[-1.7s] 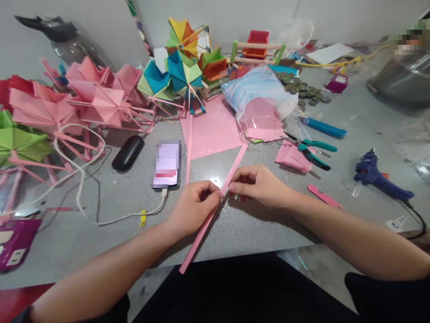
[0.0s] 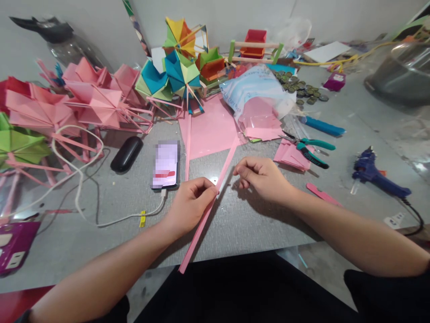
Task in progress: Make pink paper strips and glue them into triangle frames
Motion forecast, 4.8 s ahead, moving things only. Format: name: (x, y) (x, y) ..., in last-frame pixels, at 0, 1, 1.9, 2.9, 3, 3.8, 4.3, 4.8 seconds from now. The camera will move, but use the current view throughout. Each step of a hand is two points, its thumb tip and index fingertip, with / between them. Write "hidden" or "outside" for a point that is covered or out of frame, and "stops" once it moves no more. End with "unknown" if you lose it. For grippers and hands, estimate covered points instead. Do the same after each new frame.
long folded pink paper strip: (212, 202) (211, 214) (208, 228) (192, 209) (193, 209) (189, 207) (184, 209) (192, 211)
left hand: (219, 187)/(213, 200) (227, 198)/(227, 211) (230, 200)/(226, 212) (203, 167)/(201, 180) (204, 169)/(202, 181) (199, 164)/(197, 177) (198, 166)/(195, 175) (207, 172)/(204, 185)
right hand: (232, 171)/(234, 176) (225, 182)/(234, 193) (219, 189)/(232, 203) (219, 255)/(208, 202) (233, 255)/(229, 203) (314, 251)/(340, 260) (194, 249)/(193, 200) (311, 236)/(311, 233)

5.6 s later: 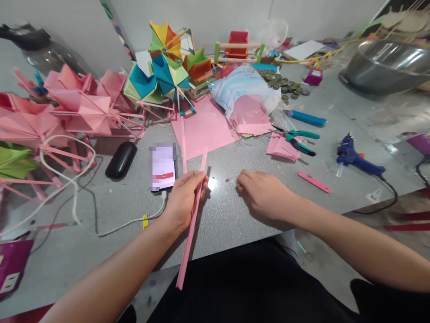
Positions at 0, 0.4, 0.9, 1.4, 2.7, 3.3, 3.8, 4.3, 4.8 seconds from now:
long folded pink paper strip: (196, 209) (200, 207) (202, 195) (215, 186) (207, 181) (202, 169) (202, 171) (201, 170) (198, 170)
blue hot glue gun: (353, 157) (353, 157) (353, 157) (353, 157) (324, 155) (245, 172) (247, 171) (245, 173) (248, 175)
left hand: (207, 172)/(206, 182) (211, 172)/(213, 177) (197, 160)/(196, 166) (214, 173)/(209, 175) (208, 170)/(205, 165) (205, 165)/(202, 167) (208, 168)/(202, 173) stops
right hand: (242, 185)/(241, 190) (376, 222)/(380, 220) (251, 200)/(255, 207) (221, 199)/(234, 208) (308, 172)/(308, 172) (249, 184)/(236, 183) (250, 183)/(241, 185) (246, 184)/(237, 186) (246, 187)/(254, 190)

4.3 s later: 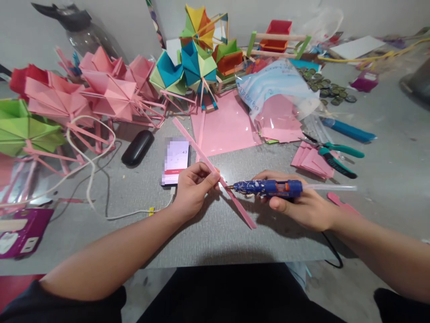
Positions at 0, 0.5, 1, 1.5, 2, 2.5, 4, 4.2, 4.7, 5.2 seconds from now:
long folded pink paper strip: (215, 173) (212, 173) (206, 168) (202, 164) (195, 162) (187, 160) (164, 149) (162, 148) (158, 147) (186, 161)
blue hot glue gun: (267, 188) (270, 190) (270, 192) (269, 192) (270, 192) (272, 193) (280, 189) (278, 189) (284, 184) (285, 197)
left hand: (223, 173)/(216, 178) (221, 174)/(215, 176) (215, 170)/(210, 173) (211, 167)/(206, 170) (206, 164)/(201, 169) (195, 159)/(193, 165) (167, 146)/(167, 154) (164, 145)/(165, 155) (157, 140)/(157, 148) (193, 158)/(191, 164)
right hand: (268, 203)/(254, 199) (266, 205)/(272, 207) (262, 205)/(273, 209) (263, 207)/(261, 206) (262, 206)/(271, 208) (264, 209)/(258, 207) (268, 202)/(278, 207) (265, 201)/(278, 205) (272, 197)/(271, 199) (274, 214)/(270, 212)

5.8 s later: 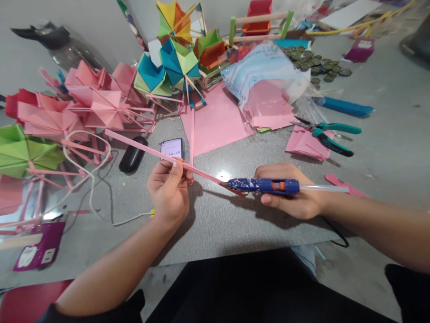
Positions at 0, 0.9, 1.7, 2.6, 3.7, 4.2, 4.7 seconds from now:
long folded pink paper strip: (178, 164) (172, 161) (185, 170) (209, 225) (256, 187) (243, 184) (239, 184)
blue hot glue gun: (264, 186) (263, 184) (429, 152) (408, 171) stops
left hand: (183, 161)/(183, 165) (179, 157)/(178, 165) (195, 168)/(189, 169) (222, 203)/(231, 206) (209, 193)/(214, 192) (205, 190)/(208, 193) (209, 189)/(213, 196)
right hand: (257, 203)/(264, 202) (259, 200)/(262, 199) (397, 162)/(406, 154) (307, 210)/(299, 213) (287, 187)/(289, 195) (285, 180)/(281, 188) unknown

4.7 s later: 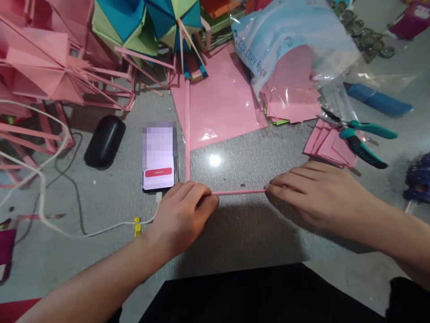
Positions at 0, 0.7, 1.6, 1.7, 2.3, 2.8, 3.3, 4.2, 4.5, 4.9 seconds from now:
long folded pink paper strip: (247, 192) (250, 191) (251, 199) (253, 199) (253, 204) (253, 213) (278, 195) (261, 181) (255, 183) (254, 184)
left hand: (209, 198)/(213, 204) (214, 200)/(228, 191) (222, 215)/(228, 202) (221, 214)/(229, 202) (226, 223)/(226, 211) (219, 223)/(220, 227) (223, 218)/(217, 229) (245, 214)/(236, 223) (236, 219)/(230, 227) (233, 223)/(230, 230)

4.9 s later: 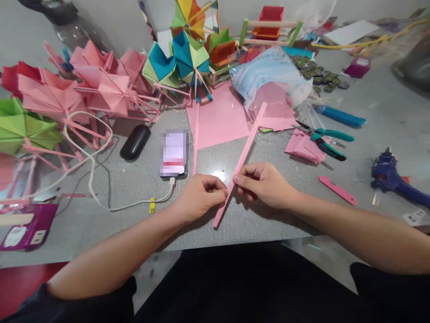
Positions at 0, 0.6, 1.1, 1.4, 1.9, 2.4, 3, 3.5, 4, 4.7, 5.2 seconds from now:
long folded pink paper strip: (241, 163) (243, 163) (252, 150) (256, 148) (270, 137) (279, 132) (310, 128) (298, 129) (306, 125) (304, 124) (309, 121)
left hand: (227, 195)/(225, 201) (237, 194)/(229, 203) (233, 185)/(229, 187) (215, 177)/(211, 191) (226, 188)/(231, 182) (234, 194)/(231, 202) (239, 209)/(234, 217) (234, 190)/(229, 191) (233, 186)/(222, 199) (222, 180)/(227, 181) (225, 183)/(223, 179)
right hand: (226, 181)/(239, 191) (227, 181)/(243, 191) (236, 170)/(249, 182) (242, 160)/(253, 174) (253, 147)/(259, 162) (236, 171)/(245, 182) (265, 150)/(265, 170) (256, 151)/(259, 169) (259, 150)/(261, 168) (260, 147)/(261, 163) (258, 147)/(260, 162)

